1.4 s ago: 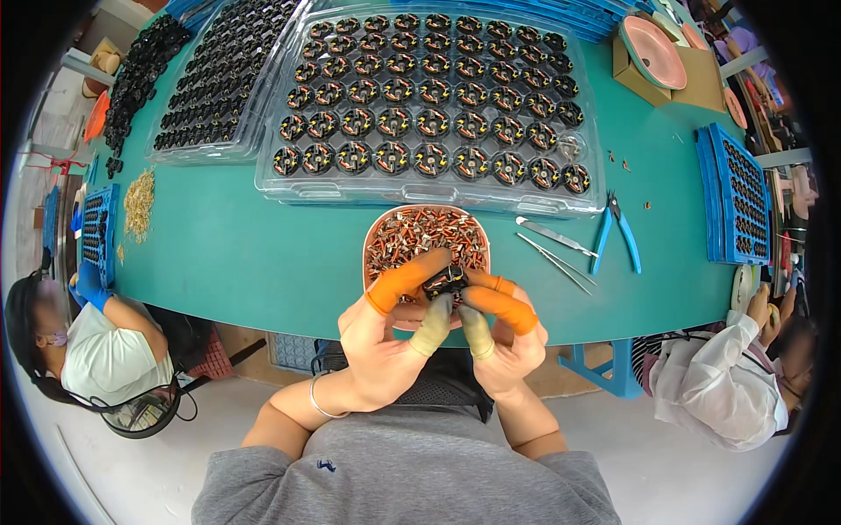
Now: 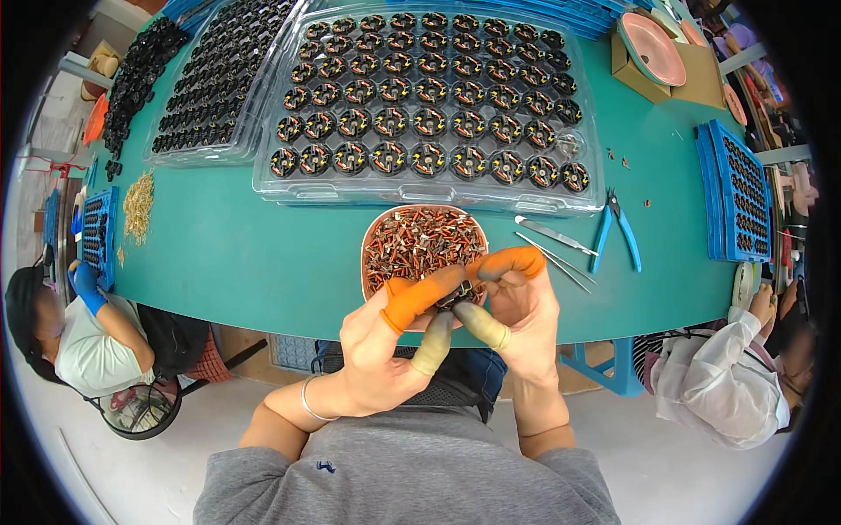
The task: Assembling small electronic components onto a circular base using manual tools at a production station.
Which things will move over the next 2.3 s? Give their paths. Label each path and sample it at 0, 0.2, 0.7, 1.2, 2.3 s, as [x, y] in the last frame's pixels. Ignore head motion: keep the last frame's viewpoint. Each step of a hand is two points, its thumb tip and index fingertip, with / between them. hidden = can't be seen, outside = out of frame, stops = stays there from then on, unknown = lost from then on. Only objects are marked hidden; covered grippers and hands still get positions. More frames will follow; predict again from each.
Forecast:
black circular base with components: [455, 295] [450, 287] [450, 292] [446, 275] [477, 263]
left hand: [440, 312]/[442, 276] [432, 306]/[438, 268] [431, 308]/[436, 267] [437, 291]/[441, 245] [453, 292]/[465, 238]
right hand: [455, 316]/[480, 262] [452, 313]/[482, 264] [455, 314]/[471, 262] [473, 290]/[468, 248] [474, 284]/[506, 237]

